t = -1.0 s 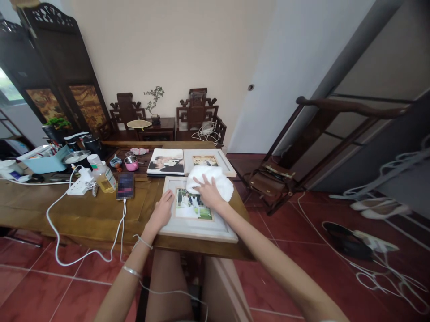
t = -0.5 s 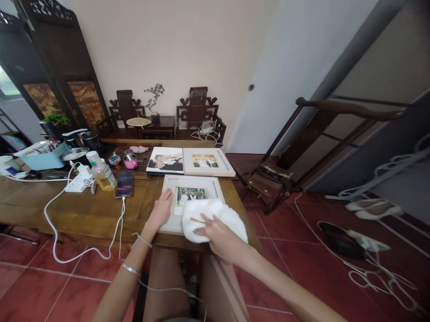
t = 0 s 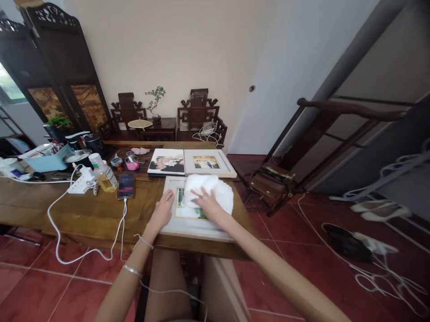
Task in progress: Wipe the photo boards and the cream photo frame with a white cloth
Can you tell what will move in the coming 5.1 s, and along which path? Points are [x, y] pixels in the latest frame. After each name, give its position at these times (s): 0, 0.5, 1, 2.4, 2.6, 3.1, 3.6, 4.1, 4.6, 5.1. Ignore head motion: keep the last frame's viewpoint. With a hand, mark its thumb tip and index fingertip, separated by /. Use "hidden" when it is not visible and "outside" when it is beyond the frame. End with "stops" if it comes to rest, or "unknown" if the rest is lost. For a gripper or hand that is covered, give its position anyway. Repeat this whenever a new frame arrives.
white cloth: [210, 193] [214, 201] [212, 209] [203, 185] [196, 191] [229, 218] [220, 172] [229, 223] [213, 185] [208, 182]
left hand: [167, 207]/[176, 195] [167, 207]/[176, 196] [167, 206]/[176, 195] [168, 205]/[177, 191] [171, 199]/[172, 187] [170, 204]/[176, 195] [165, 209]/[179, 200] [166, 208]/[176, 194] stops
right hand: [209, 206]/[191, 203] [220, 215]/[197, 207] [210, 225]/[192, 218] [197, 199]/[183, 190] [185, 203]/[174, 199] [234, 240]/[210, 234] [221, 187]/[209, 181] [234, 241]/[214, 232] [205, 195]/[194, 187] [204, 190]/[192, 188]

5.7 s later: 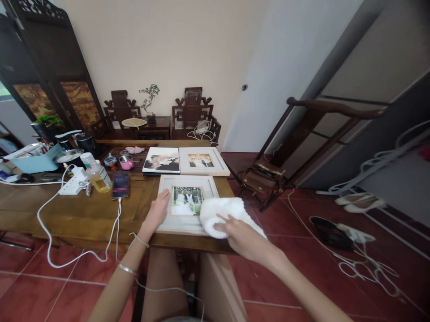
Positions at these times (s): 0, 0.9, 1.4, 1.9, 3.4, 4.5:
white cloth: [228, 218] [223, 226] [212, 181] [213, 220] [200, 184] [211, 210]
right hand: [236, 235]/[211, 229] [230, 247]/[207, 236] [207, 193]/[197, 186] [215, 240]/[194, 230] [199, 195]/[183, 191] [213, 225]/[191, 220]

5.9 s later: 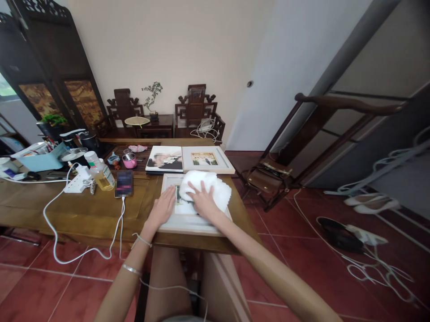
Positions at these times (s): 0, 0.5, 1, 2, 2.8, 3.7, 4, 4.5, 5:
white cloth: [206, 191] [210, 214] [214, 171] [234, 223] [230, 224] [225, 226] [212, 202] [213, 208] [209, 189]
left hand: [174, 198]/[176, 187] [173, 199]/[174, 187] [171, 202]/[178, 192] [165, 204]/[176, 191] stops
right hand: [199, 204]/[185, 195] [209, 232]/[189, 227] [216, 190]/[202, 179] [248, 239]/[220, 230] [234, 243]/[209, 229] [227, 247]/[201, 238] [208, 216]/[192, 205] [210, 224]/[192, 217] [205, 203]/[190, 194]

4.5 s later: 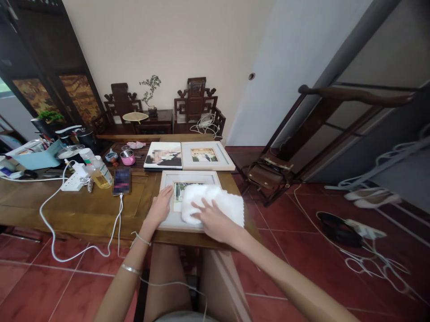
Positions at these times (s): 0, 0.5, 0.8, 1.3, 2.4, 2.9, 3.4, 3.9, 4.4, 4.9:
white cloth: [212, 206] [208, 186] [204, 179] [206, 213] [217, 183] [191, 196] [229, 196] [186, 176] [227, 191] [222, 185]
left hand: [165, 202]/[175, 189] [165, 202]/[175, 189] [165, 202]/[175, 189] [165, 201]/[175, 189] [166, 201]/[176, 189] [168, 192]/[169, 182] [166, 203]/[176, 190] stops
right hand: [209, 222]/[191, 214] [204, 200]/[189, 192] [200, 194]/[186, 187] [209, 231]/[185, 224] [213, 195]/[199, 185] [185, 216]/[170, 210] [232, 213]/[213, 206] [182, 185]/[170, 184] [229, 205]/[212, 205] [220, 198]/[206, 188]

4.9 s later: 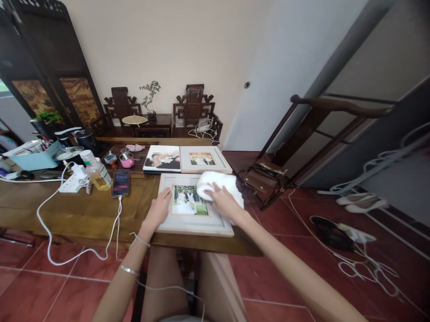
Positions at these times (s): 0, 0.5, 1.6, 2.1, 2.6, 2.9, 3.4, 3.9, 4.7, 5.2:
white cloth: [220, 188] [223, 216] [216, 218] [206, 187] [206, 212] [205, 178] [209, 230] [188, 189] [215, 223] [227, 226]
left hand: [164, 204]/[173, 192] [164, 204]/[173, 192] [164, 204]/[173, 191] [164, 204]/[173, 192] [164, 204]/[173, 192] [163, 204]/[172, 192] [164, 204]/[174, 191] [167, 195]/[167, 183] [163, 204]/[173, 189] [163, 205]/[174, 192]
right hand: [218, 201]/[204, 191] [221, 229]/[204, 223] [210, 233]/[195, 222] [199, 200]/[188, 193] [204, 230]/[186, 220] [197, 191]/[186, 183] [218, 251]/[188, 246] [179, 202]/[169, 194] [206, 243]/[189, 230] [224, 248]/[206, 236]

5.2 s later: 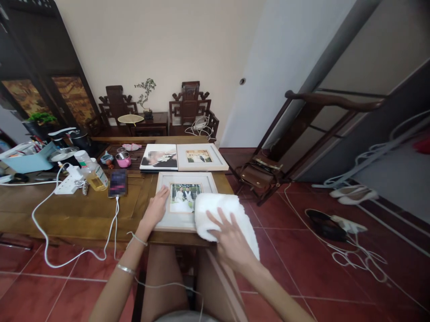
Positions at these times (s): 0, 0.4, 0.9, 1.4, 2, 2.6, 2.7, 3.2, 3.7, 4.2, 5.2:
white cloth: [224, 222] [195, 162] [202, 174] [227, 218] [219, 193] [209, 180] [205, 175] [209, 222] [200, 181] [201, 212] [225, 211]
right hand: [221, 244]/[203, 233] [198, 183]/[184, 173] [202, 182]/[190, 181] [239, 238]/[212, 229] [218, 206]/[203, 199] [203, 191]/[193, 180] [200, 187]/[190, 178] [212, 242]/[187, 232] [195, 195]/[182, 189] [199, 229]/[179, 220] [226, 229]/[206, 221]

